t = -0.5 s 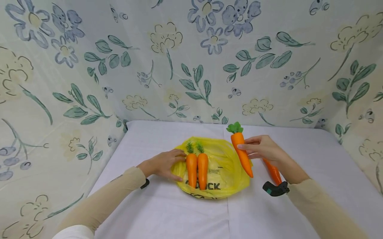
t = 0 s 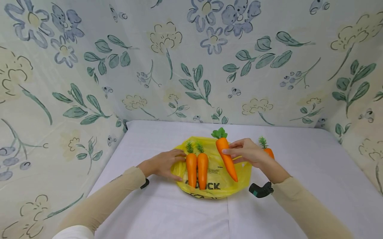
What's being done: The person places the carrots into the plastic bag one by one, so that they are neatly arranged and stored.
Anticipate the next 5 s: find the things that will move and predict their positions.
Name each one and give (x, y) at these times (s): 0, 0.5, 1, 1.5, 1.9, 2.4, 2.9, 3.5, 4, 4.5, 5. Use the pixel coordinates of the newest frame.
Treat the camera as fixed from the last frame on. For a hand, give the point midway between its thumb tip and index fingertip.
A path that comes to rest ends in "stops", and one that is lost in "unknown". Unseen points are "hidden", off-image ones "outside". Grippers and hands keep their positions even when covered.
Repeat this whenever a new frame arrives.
orange carrot with broad green leaves: (226, 156) (220, 162) (217, 167) (216, 169) stops
right hand: (228, 149) (222, 155) (218, 162) (218, 164) (218, 165) (216, 165) (216, 165) (216, 167) (217, 166) (225, 150) (247, 136)

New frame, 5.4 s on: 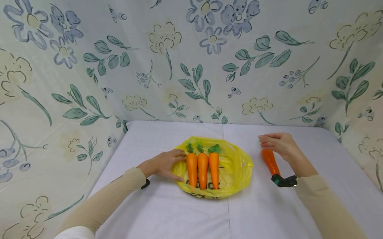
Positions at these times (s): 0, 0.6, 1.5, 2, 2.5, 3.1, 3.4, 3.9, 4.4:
dark orange carrot with feathery top: (271, 164) (271, 164) (272, 165) (272, 164) (273, 164) (273, 162) (270, 159) (261, 155) (254, 157)
right hand: (264, 137) (275, 150) (276, 160) (277, 161) (277, 161) (277, 158) (274, 155) (265, 151) (256, 152)

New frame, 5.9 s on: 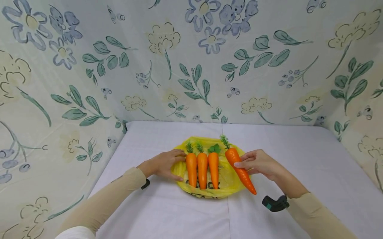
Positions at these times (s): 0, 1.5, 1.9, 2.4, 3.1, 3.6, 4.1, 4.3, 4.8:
dark orange carrot with feathery top: (239, 169) (232, 170) (229, 169) (226, 167) (224, 166) (225, 167) stops
right hand: (240, 163) (235, 168) (232, 167) (228, 166) (227, 165) (228, 167) stops

